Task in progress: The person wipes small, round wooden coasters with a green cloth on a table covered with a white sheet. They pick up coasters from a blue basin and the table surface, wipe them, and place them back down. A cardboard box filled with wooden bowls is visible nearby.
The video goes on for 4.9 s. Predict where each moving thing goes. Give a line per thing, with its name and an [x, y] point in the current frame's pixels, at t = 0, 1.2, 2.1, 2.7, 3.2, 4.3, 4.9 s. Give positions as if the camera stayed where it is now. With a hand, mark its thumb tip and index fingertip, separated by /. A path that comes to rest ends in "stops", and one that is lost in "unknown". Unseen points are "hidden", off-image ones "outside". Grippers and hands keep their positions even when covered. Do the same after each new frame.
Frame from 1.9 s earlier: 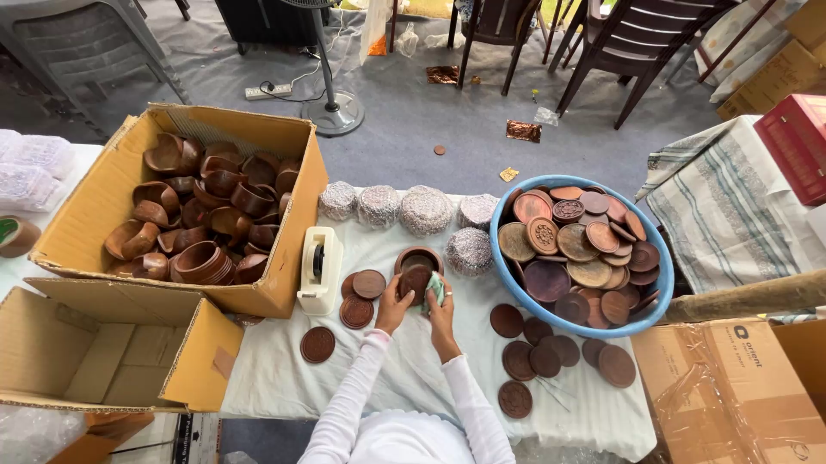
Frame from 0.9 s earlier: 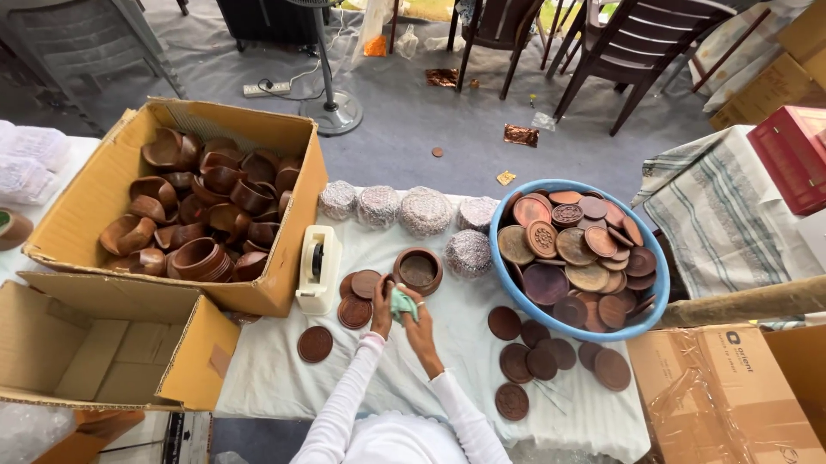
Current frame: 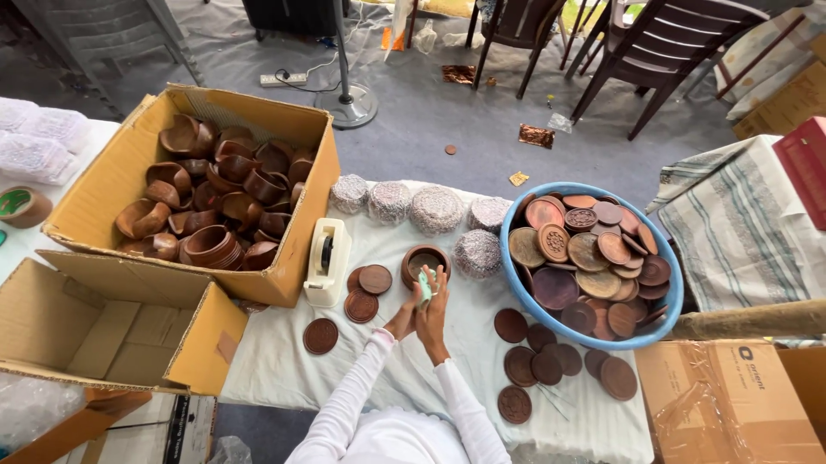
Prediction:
green cloth: [423, 289] [447, 315] [448, 314] [439, 302] [417, 303] [448, 313] [468, 310]
dark carved wooden coaster: [417, 294] [433, 262] stops
plain brown wooden coaster: [361, 305] [361, 305] [358, 321] [417, 311] [413, 317] hidden [458, 313]
reddish-brown wooden coaster: [356, 281] [356, 281] [356, 281] [356, 281] [356, 281] [390, 306] [413, 300]
left hand: [414, 284]/[437, 284] [446, 284]/[425, 241] [385, 312]/[361, 287] [400, 312]/[404, 310] [401, 308]/[409, 309] [396, 327]/[380, 306] [394, 298]/[392, 296]
right hand: [419, 290]/[427, 267] [457, 329]/[461, 312] [457, 328]/[462, 311] [443, 316]/[447, 291] [410, 333]/[405, 307] [437, 327]/[452, 312] [460, 317]/[478, 302]

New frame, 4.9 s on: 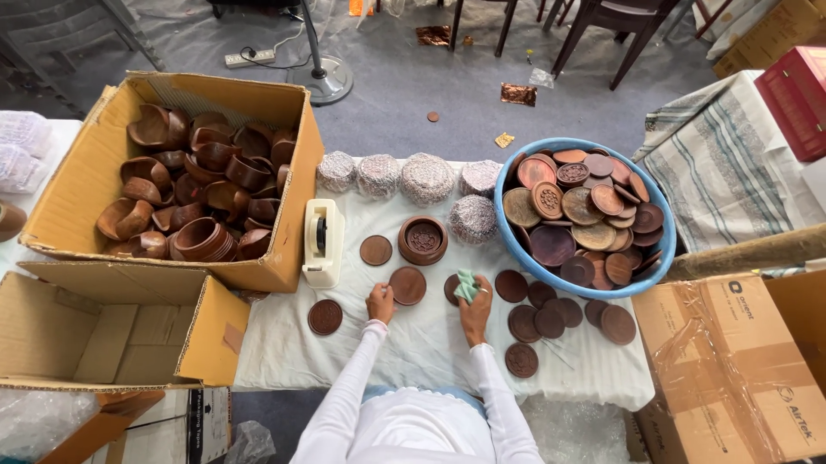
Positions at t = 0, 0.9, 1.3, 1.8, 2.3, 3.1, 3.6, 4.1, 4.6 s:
green cloth: [466, 286] [393, 287] [402, 306] [402, 299] [396, 284] [390, 295] [408, 288] [384, 302] [378, 296]
reddish-brown wooden coaster: [408, 285] [387, 298] [386, 291] [407, 295] [393, 300] [390, 300] [388, 300] [397, 299] [402, 300]
left hand: [390, 281]/[388, 279] [379, 288]/[393, 287] [376, 287]/[396, 284] [385, 292]/[402, 289] [386, 291]/[405, 291] [363, 294]/[390, 298] [365, 291]/[400, 285] stops
right hand: [458, 293]/[475, 277] [406, 296]/[398, 272] [407, 320]/[400, 298] [395, 314]/[390, 292] [393, 296]/[402, 278] [380, 304]/[387, 279] [394, 312]/[409, 279] [390, 331]/[390, 298] [381, 317]/[380, 292]

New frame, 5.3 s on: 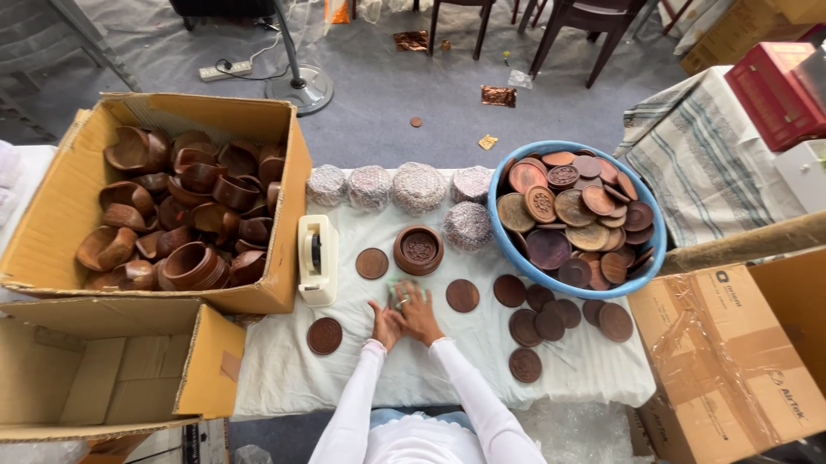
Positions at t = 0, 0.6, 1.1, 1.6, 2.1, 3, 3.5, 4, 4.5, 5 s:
green cloth: [396, 293] [414, 289] [399, 300] [399, 289] [415, 293] [411, 289] [391, 289] [419, 288] [408, 289] [409, 285]
left hand: [366, 295]/[405, 282] [373, 298]/[406, 292] [376, 293]/[406, 288] [374, 292]/[401, 287] [375, 291]/[406, 286] [398, 292]/[404, 287] [407, 298]/[408, 298] [412, 305]/[403, 300] [407, 307]/[398, 299] [411, 300]/[409, 294]
right hand: [389, 309]/[399, 280] [407, 314]/[412, 284] [404, 331]/[398, 301] [390, 308]/[398, 279] [408, 322]/[414, 285] [413, 306]/[409, 285] [399, 300]/[389, 285] [427, 284]/[423, 280] [407, 296]/[402, 283] [414, 294]/[406, 281]

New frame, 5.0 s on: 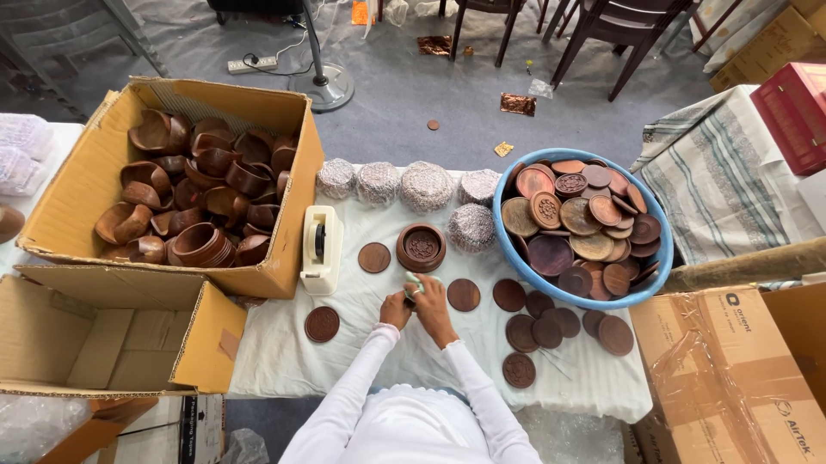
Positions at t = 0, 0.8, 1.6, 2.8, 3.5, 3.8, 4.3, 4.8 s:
green cloth: [413, 286] [413, 281] [427, 289] [428, 296] stops
dark carved wooden coaster: [421, 245] [421, 245] [421, 245] [421, 245] [439, 245] stops
left hand: [414, 302]/[412, 296] [410, 303]/[405, 299] [414, 311]/[410, 302] [428, 251]/[410, 245] [439, 253]/[433, 247] [436, 261]/[415, 249] [434, 251]/[422, 242] [427, 260]/[422, 260]
right hand: [416, 296]/[410, 283] [418, 292]/[416, 271] [433, 297]/[423, 282] [426, 299]/[427, 287] stops

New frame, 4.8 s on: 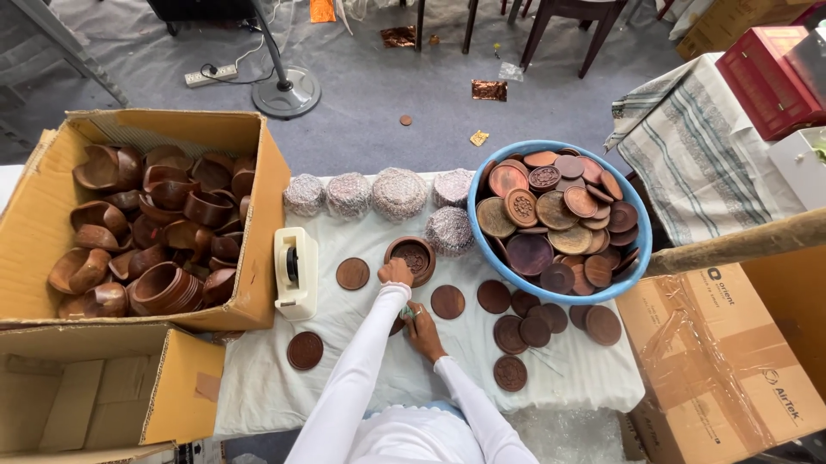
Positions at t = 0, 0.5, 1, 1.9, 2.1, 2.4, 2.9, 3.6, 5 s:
green cloth: [409, 311] [407, 310] [402, 306] [394, 298] [390, 298] [410, 292] [381, 294] [390, 291] [410, 296]
dark carved wooden coaster: [413, 259] [414, 257] [432, 255] [467, 310] stops
reddish-brown wooden coaster: [398, 325] [397, 324] [394, 317] [389, 306] [386, 307] [394, 300] [380, 306] [390, 301] [400, 311]
left hand: [405, 268]/[400, 268] [415, 260]/[396, 251] [427, 256]/[419, 246] [387, 306]/[387, 304] [389, 307]/[388, 306] [387, 304]/[381, 302] [387, 307]/[383, 302] [402, 304]/[399, 298] [400, 310]/[397, 304]
right hand: [404, 313]/[407, 301] [404, 313]/[404, 300] [408, 316]/[410, 305] [401, 298]/[392, 286] [392, 307]/[379, 294] [407, 290]/[406, 282] [388, 309]/[373, 297] [394, 309]/[385, 292] [410, 297]/[413, 287]

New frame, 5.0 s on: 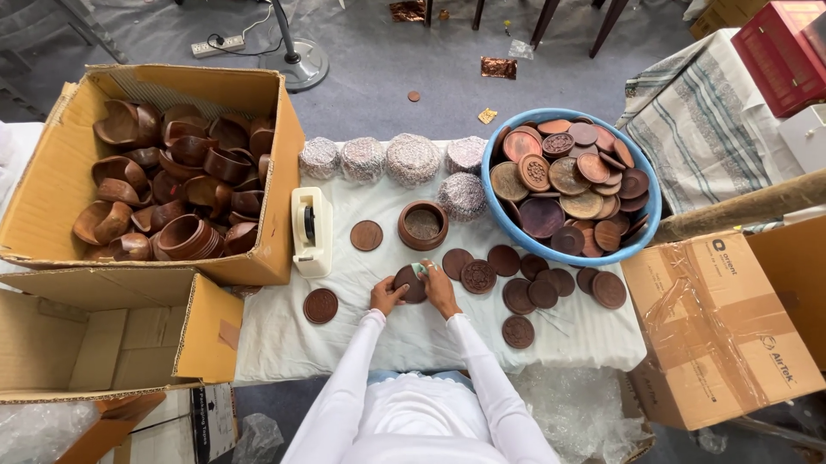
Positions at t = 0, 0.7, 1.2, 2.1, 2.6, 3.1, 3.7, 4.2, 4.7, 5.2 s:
green cloth: [419, 269] [416, 271] [397, 266] [398, 278] [386, 282] [397, 279] [391, 275] [372, 296] [410, 276] [460, 260]
reddish-brown wooden coaster: [409, 285] [399, 281] [392, 286] [392, 290] [378, 289] [383, 285] [382, 291] [387, 296] [392, 300] [385, 293]
left hand: [409, 284]/[406, 279] [410, 289]/[406, 283] [406, 293]/[400, 287] [385, 268]/[411, 260] [360, 271]/[389, 263] [362, 267]/[389, 260] [374, 273]/[390, 266] [374, 283]/[415, 279] [380, 278]/[405, 284] [373, 283]/[366, 275]
right hand: [420, 271]/[422, 261] [412, 271]/[414, 265] [394, 286]/[388, 273] [391, 298]/[391, 270] [388, 295]/[388, 271] [394, 291]/[397, 268] [388, 292]/[387, 267] [373, 314]/[366, 288] [413, 283]/[412, 273] [467, 260]/[469, 251]

